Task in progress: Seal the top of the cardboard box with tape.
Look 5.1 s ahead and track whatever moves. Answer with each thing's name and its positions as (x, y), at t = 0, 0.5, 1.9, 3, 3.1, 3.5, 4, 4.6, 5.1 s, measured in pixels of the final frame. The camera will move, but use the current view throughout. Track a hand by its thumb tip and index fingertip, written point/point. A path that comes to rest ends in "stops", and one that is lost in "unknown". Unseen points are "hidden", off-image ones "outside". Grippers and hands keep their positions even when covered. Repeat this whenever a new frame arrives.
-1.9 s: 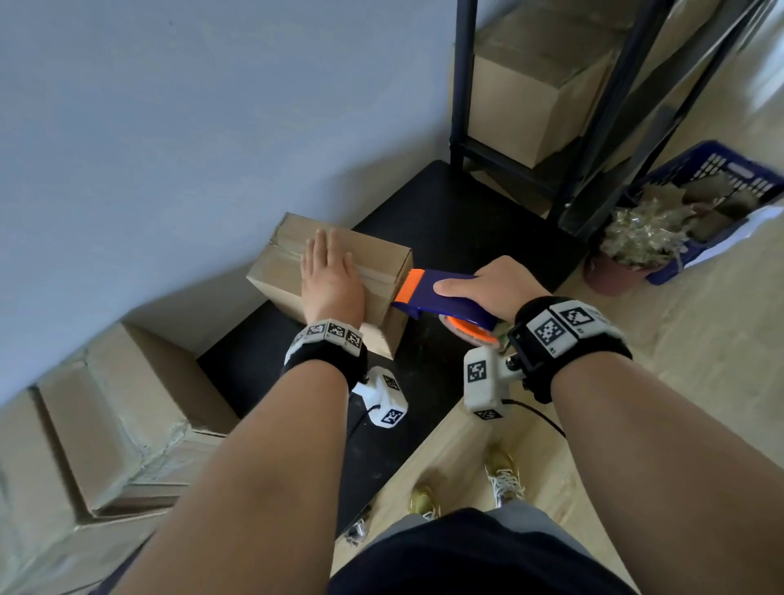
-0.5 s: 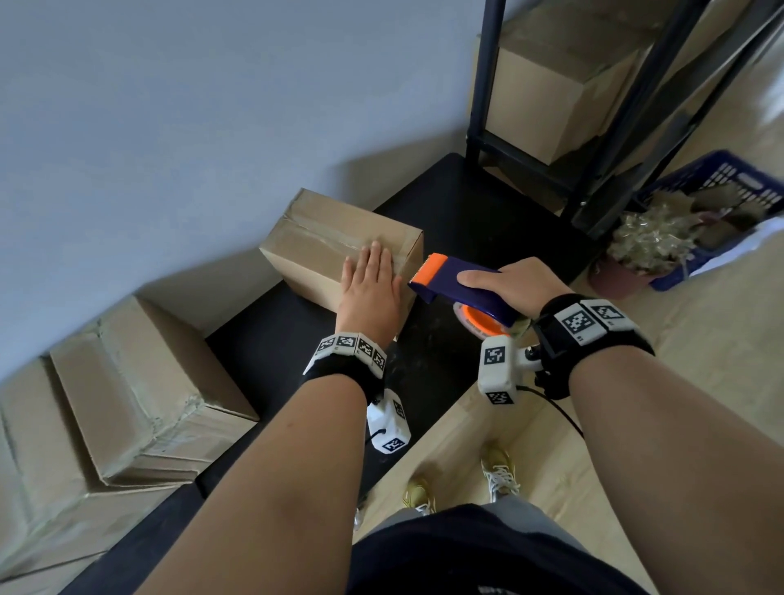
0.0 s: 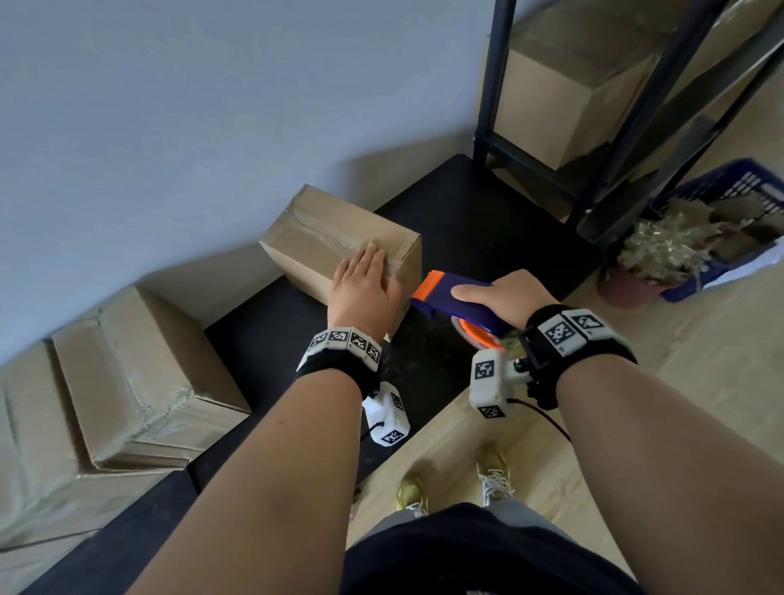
small cardboard box: (342, 254) (339, 253) (337, 252) (328, 277) (331, 285) (343, 282) (369, 295) stops
purple and orange tape dispenser: (461, 305) (443, 295) (464, 301) (445, 245) (446, 236) (456, 207) (456, 200) (457, 213) (490, 226)
left hand: (391, 270)/(380, 244) (397, 267)/(380, 251) (397, 273)/(376, 245) (385, 283)/(358, 256) (396, 276)/(362, 260) (378, 219)/(392, 239) (380, 197)/(400, 217) (385, 214)/(392, 214) (363, 201)/(369, 215)
right hand: (452, 289)/(481, 311) (425, 271)/(454, 287) (457, 273)/(484, 287) (440, 217)/(465, 234) (442, 207)/(461, 233) (454, 178)/(475, 208) (452, 167)/(472, 199) (451, 190)/(479, 215) (480, 206)/(507, 226)

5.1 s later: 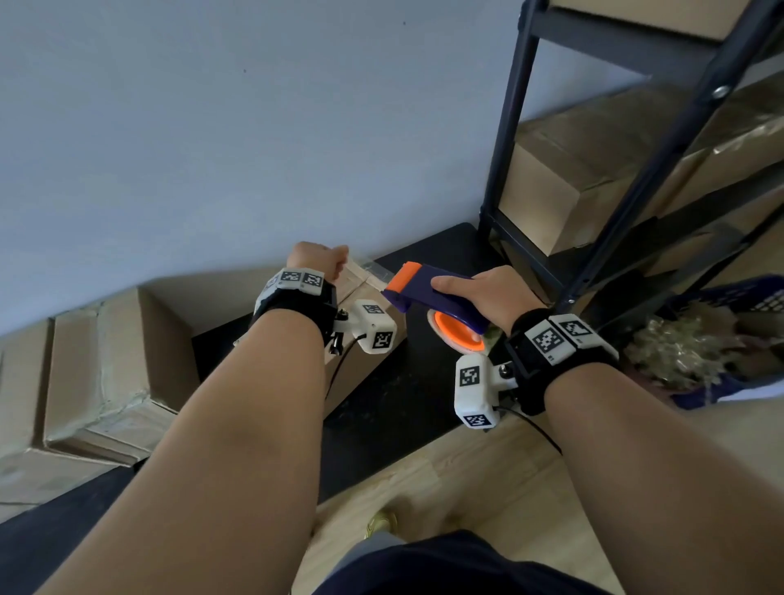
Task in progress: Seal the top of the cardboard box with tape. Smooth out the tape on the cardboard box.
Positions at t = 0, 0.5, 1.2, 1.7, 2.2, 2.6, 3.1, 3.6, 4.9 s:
small cardboard box: (349, 340) (349, 340) (349, 340) (349, 340) (326, 333) stops
purple and orange tape dispenser: (441, 302) (423, 283) (392, 267) (391, 271) (393, 276) (447, 307) (446, 314) (440, 303) (431, 311)
left hand: (346, 254)/(346, 268) (338, 246)/(343, 254) (329, 261)/(327, 272) (339, 256)/(340, 254) (346, 282)/(352, 259) (362, 274)/(351, 261) (385, 279)/(347, 257) (384, 278)/(348, 257) (384, 281)/(359, 255)
right hand: (435, 282)/(457, 305) (425, 272)/(444, 296) (403, 269)/(429, 291) (406, 270)/(432, 294) (408, 275)/(433, 301) (448, 299)/(471, 322) (439, 306)/(461, 327) (439, 296)/(453, 314) (452, 302)/(447, 309)

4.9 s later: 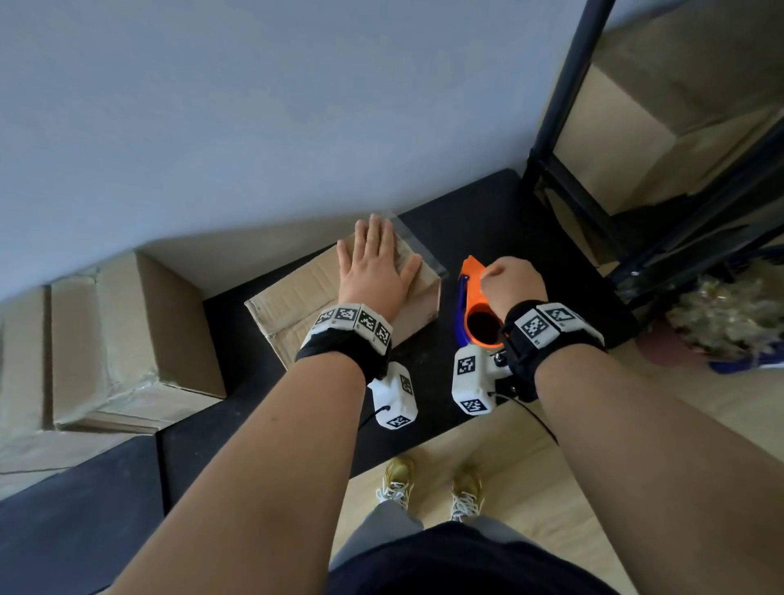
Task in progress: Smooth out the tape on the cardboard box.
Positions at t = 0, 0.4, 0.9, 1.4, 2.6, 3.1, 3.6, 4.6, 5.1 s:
small cardboard box: (343, 298) (335, 302) (349, 291) (337, 303) (328, 313) (329, 306) (324, 305) (328, 314) (321, 322)
purple and orange tape dispenser: (479, 304) (462, 341) stops
left hand: (415, 252)/(385, 218) (429, 280)/(402, 235) (382, 314)/(399, 286) (298, 351)/(308, 336) (330, 340)/(316, 345) (327, 331)/(309, 343) (337, 333)/(311, 340) (288, 336)/(284, 330) (350, 333)/(338, 306)
right hand: (494, 277)/(486, 284) (488, 263)/(475, 267) (437, 271)/(426, 259) (419, 296)/(401, 289) (389, 316)/(408, 313) (397, 305)/(412, 301) (360, 321)/(405, 298) (396, 340)/(398, 333) (445, 304)/(431, 303)

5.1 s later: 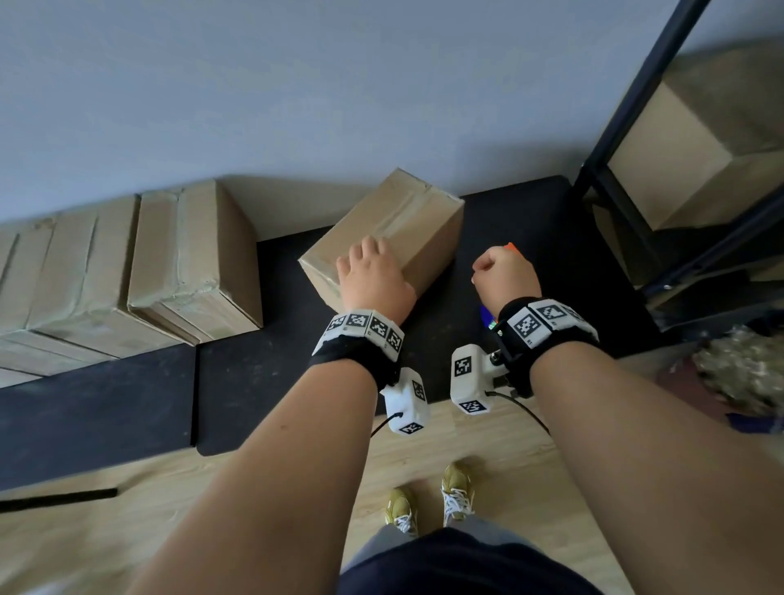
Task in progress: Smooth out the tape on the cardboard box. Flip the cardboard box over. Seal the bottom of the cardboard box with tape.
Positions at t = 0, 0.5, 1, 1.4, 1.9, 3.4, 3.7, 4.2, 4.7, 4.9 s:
small cardboard box: (382, 242) (387, 255) (389, 261) (377, 257) (386, 266) (386, 266) (386, 266) (386, 266) (386, 266) (387, 253)
purple and orange tape dispenser: (497, 292) (518, 279) (522, 268) (505, 266) (498, 211) (484, 232) (488, 250) (472, 249) stops
left hand: (392, 279)/(386, 255) (459, 261)/(446, 228) (443, 260)/(433, 249) (436, 256)/(426, 245) (432, 169)/(448, 198) (435, 203)/(439, 203) (432, 169)/(429, 171) (418, 177)/(416, 178) (411, 195)/(404, 200) (405, 194)/(400, 195)
right hand: (483, 273)/(470, 269) (503, 301)/(509, 270) (483, 295)/(506, 282) (508, 282)/(504, 284) (509, 196)/(509, 234) (492, 214)/(497, 245) (491, 230)/(499, 260) (478, 232)/(493, 257) (475, 239)/(491, 262) (474, 240)/(492, 262)

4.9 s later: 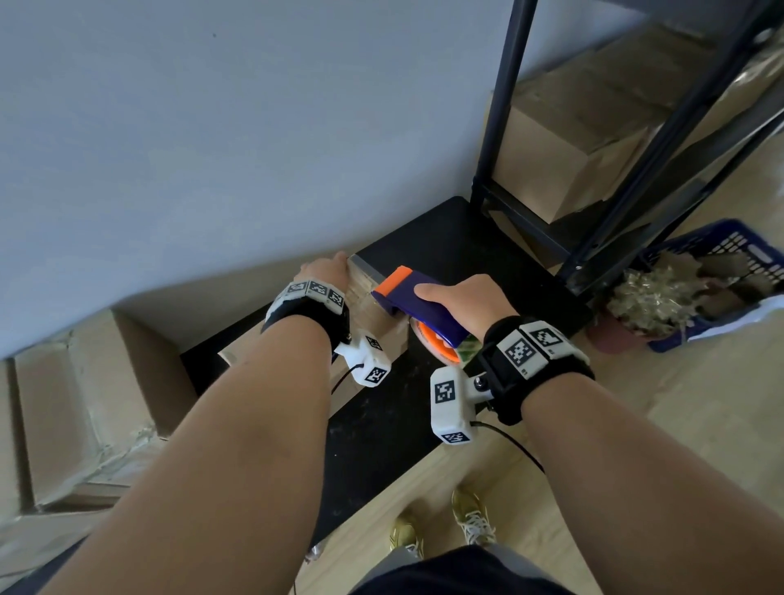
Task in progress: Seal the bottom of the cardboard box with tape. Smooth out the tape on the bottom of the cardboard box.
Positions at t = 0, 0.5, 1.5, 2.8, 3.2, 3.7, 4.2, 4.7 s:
small cardboard box: (343, 334) (322, 348) (333, 354) (335, 340) (342, 333) (350, 330) (365, 327) (356, 336)
purple and orange tape dispenser: (424, 310) (424, 313) (467, 363) (474, 333) (466, 323) stops
left hand: (331, 260)/(325, 261) (354, 278)/(357, 260) (395, 293)/(345, 262) (389, 291)/(345, 263) (387, 294)/(363, 279) (404, 319)/(377, 284) (353, 371)/(355, 341) (304, 381)/(304, 371)
right hand: (417, 288)/(439, 302) (414, 288)/(439, 302) (455, 338)/(471, 354) (462, 326)/(477, 330) (455, 336)/(466, 334) (460, 292)/(458, 297) (416, 303)/(389, 298) (392, 325)/(384, 318)

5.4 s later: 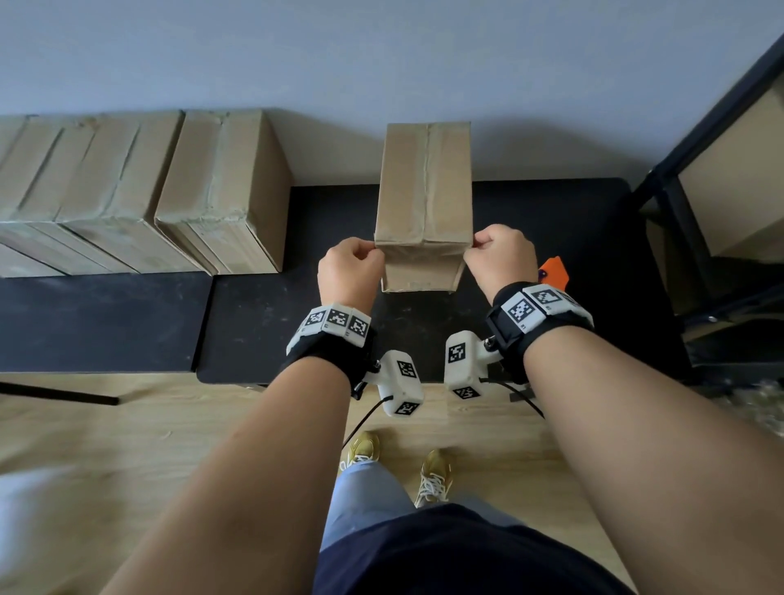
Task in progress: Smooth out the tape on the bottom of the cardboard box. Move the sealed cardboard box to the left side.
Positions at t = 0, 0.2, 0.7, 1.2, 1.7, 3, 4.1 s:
small cardboard box: (424, 205) (426, 205) (425, 205) (425, 204) (427, 203) (294, 191) (304, 182)
left hand: (373, 253)/(384, 253) (400, 238)/(386, 253) (396, 243)/(375, 255) (387, 251)/(378, 253) (420, 246)/(375, 252) (262, 222)/(247, 234) (415, 268)/(415, 259)
right hand: (477, 248)/(471, 244) (454, 237)/(471, 249) (460, 245)/(477, 251) (460, 246)/(475, 255) (417, 244)/(468, 247) (336, 216)/(343, 231) (506, 292)/(519, 282)

